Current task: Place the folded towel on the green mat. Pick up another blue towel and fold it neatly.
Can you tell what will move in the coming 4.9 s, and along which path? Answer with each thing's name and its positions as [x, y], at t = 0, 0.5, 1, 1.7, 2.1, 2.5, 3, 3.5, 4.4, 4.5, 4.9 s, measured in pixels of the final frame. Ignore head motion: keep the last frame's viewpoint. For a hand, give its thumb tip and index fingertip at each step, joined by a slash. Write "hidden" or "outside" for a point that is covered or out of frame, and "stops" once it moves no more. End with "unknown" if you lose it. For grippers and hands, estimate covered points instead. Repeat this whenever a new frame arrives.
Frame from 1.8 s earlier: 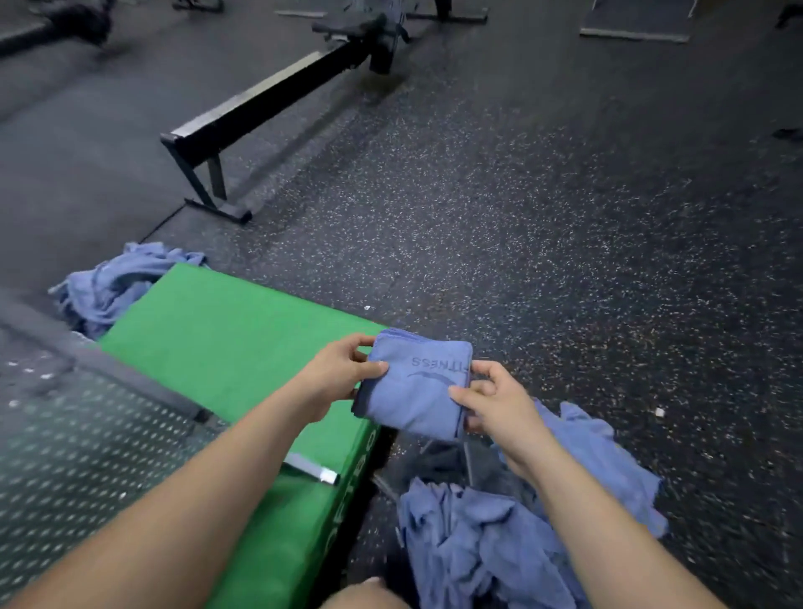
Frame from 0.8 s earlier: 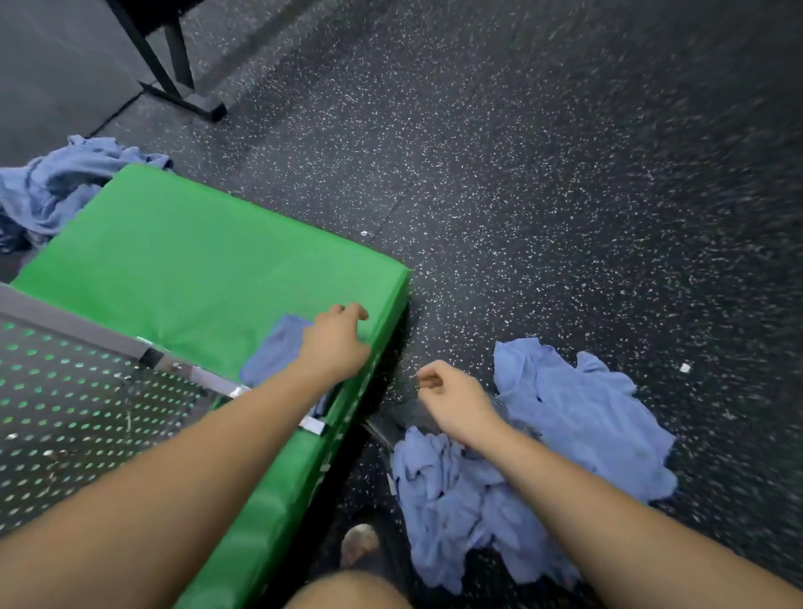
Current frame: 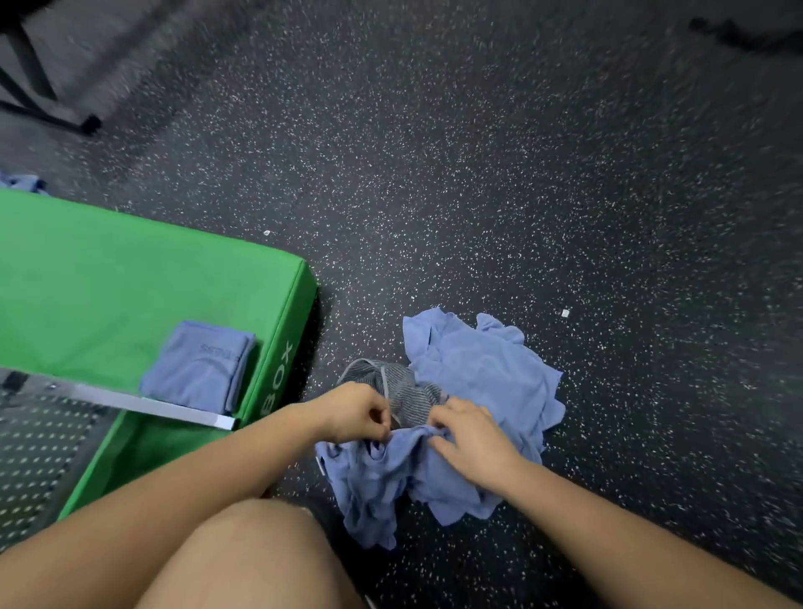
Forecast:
plain blue towel: [408, 458] [451, 407] outside outside [778, 531] [779, 523] outside outside [756, 511] [756, 513] [733, 522]
left hand: [381, 436]/[379, 434] [428, 334]/[424, 335] outside [802, 314]/outside outside/[766, 327] outside/[712, 334] [543, 311]/[542, 314] [521, 195]/[513, 217] [736, 317]/[753, 343] [729, 315]/[751, 340] [733, 310]/[761, 321]
right hand: [433, 437]/[436, 435] [519, 392]/[523, 369] outside outside outside/[797, 354] outside outside outside [760, 339]/[764, 362] [769, 346]/[745, 354] [747, 404]/[700, 369]

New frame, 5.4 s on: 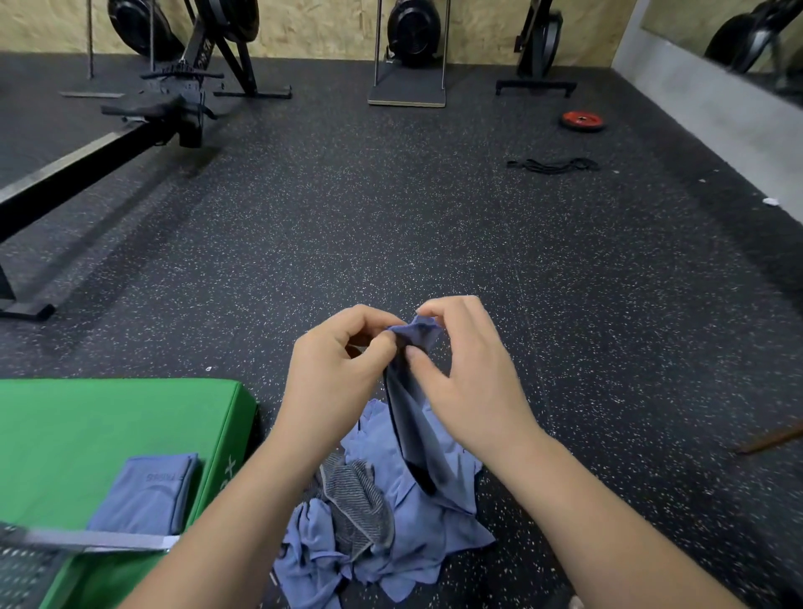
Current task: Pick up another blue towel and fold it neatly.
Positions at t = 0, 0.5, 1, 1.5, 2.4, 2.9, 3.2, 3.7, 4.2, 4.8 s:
plain blue towel: [415, 414] [401, 386] [421, 366] [425, 397] [451, 398] [449, 397] [461, 392] [485, 356] [423, 403] [446, 380]
left hand: [386, 339]/[404, 337] [355, 322]/[370, 318] [351, 308]/[366, 301] [403, 336]/[410, 320] [409, 353]/[416, 344] [415, 351]/[415, 350] [435, 371]/[427, 393] [402, 356]/[392, 375] [415, 358]/[416, 362] [425, 378]/[409, 381]
right hand: [416, 352]/[421, 326] [409, 357]/[425, 368] [477, 292]/[475, 291] [412, 349]/[422, 347] [438, 333]/[444, 337] [430, 320]/[436, 340] [441, 316]/[453, 334] [541, 245]/[543, 266] [424, 369]/[415, 355] [451, 334]/[454, 338]

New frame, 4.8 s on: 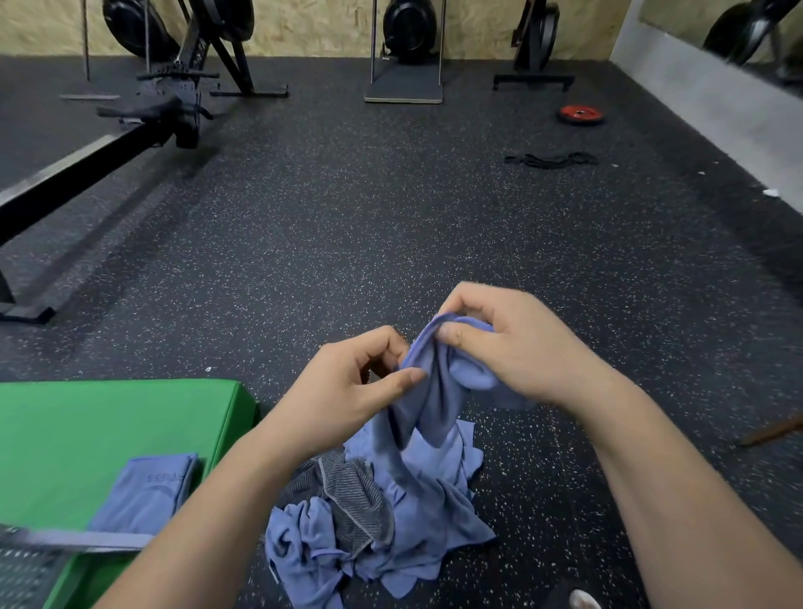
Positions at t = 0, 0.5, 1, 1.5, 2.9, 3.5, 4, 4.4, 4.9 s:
plain blue towel: [439, 377] [440, 365] [440, 342] [438, 363] [433, 350] [432, 351] [440, 376] [422, 387] [402, 433]
left hand: [419, 375]/[403, 379] [415, 394]/[408, 380] [406, 378]/[392, 387] [422, 384]/[401, 390] [336, 417]/[327, 425] [300, 416]/[301, 427] [358, 354]/[346, 372] [369, 369]/[361, 378] [352, 376]/[348, 383]
right hand: [444, 331]/[447, 335] [471, 293]/[471, 301] [461, 299]/[460, 309] [458, 302]/[459, 313] [510, 268]/[510, 275] [519, 272]/[520, 280] [497, 301]/[495, 311] [464, 314]/[469, 319] [434, 361]/[454, 354]

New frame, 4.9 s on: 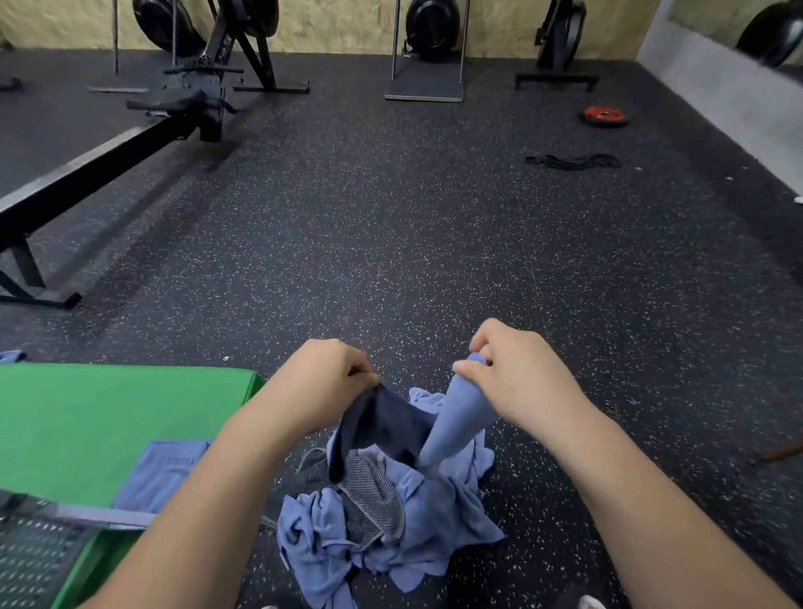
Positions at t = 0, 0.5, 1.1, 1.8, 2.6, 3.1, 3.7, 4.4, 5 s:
plain blue towel: [420, 427] [417, 439] [426, 420] [414, 408] [405, 391] [403, 396] [407, 398] [441, 392] [455, 357]
left hand: [373, 369]/[368, 376] [328, 370]/[330, 376] [422, 366]/[410, 364] [416, 342]/[416, 338] [411, 340]/[415, 319] [397, 324]/[400, 305] [417, 331]/[416, 315] [405, 362]/[397, 343] [406, 362]/[386, 350]
right hand: [455, 357]/[475, 351] [505, 375]/[505, 378] [435, 356]/[453, 365] [423, 356]/[429, 360] [429, 358]/[435, 340] [419, 347]/[430, 348] [424, 342]/[434, 330] [442, 341]/[450, 338] [480, 302]/[481, 297]

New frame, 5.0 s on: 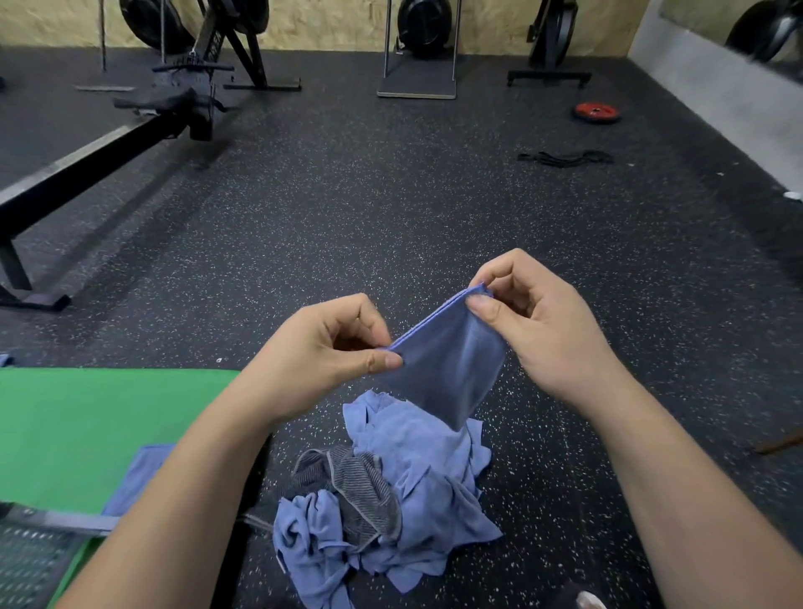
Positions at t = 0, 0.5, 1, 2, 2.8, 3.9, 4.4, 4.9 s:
plain blue towel: [449, 358] [459, 378] [441, 358] [401, 418] [465, 379] [494, 358] [498, 360] [499, 349]
left hand: [400, 364]/[379, 351] [403, 370]/[392, 377] [387, 348]/[372, 339] [419, 362]/[402, 344] [435, 413]/[421, 393] [391, 407]/[409, 411] [400, 419]/[391, 428] [392, 401]/[357, 405]
right hand: [473, 301]/[475, 296] [467, 311]/[466, 305] [479, 301]/[481, 295] [410, 377]/[424, 368] [494, 285]/[509, 308] [565, 250]/[572, 277] [577, 246]/[584, 272] [591, 240]/[592, 265]

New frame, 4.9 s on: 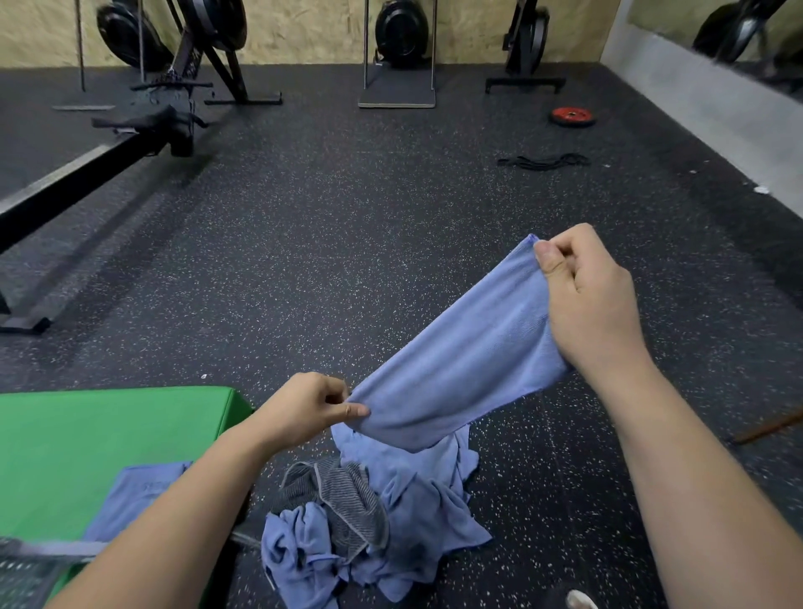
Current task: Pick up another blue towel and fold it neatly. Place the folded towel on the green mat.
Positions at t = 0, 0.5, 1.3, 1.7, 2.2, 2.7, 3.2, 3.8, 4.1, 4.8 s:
plain blue towel: [467, 354] [440, 324] [417, 326] [401, 380] [383, 380] [388, 395] [400, 382] [363, 349] [278, 370] [182, 425]
left hand: [369, 409]/[335, 416] [317, 339]/[324, 342] [285, 298]/[287, 314] [349, 314]/[351, 329] [388, 333]/[389, 321] [384, 360]/[393, 322] [361, 383]/[360, 374] [333, 340]/[338, 339] [245, 347]/[255, 337] [146, 411]/[147, 424]
right hand: [544, 245]/[548, 269] [568, 237]/[566, 260] [546, 247]/[550, 266] [450, 295]/[462, 314] [401, 328]/[395, 337] [388, 353]/[411, 283] [405, 324]/[423, 334] [398, 282]/[417, 314] [295, 355]/[312, 327] [204, 430]/[211, 392]

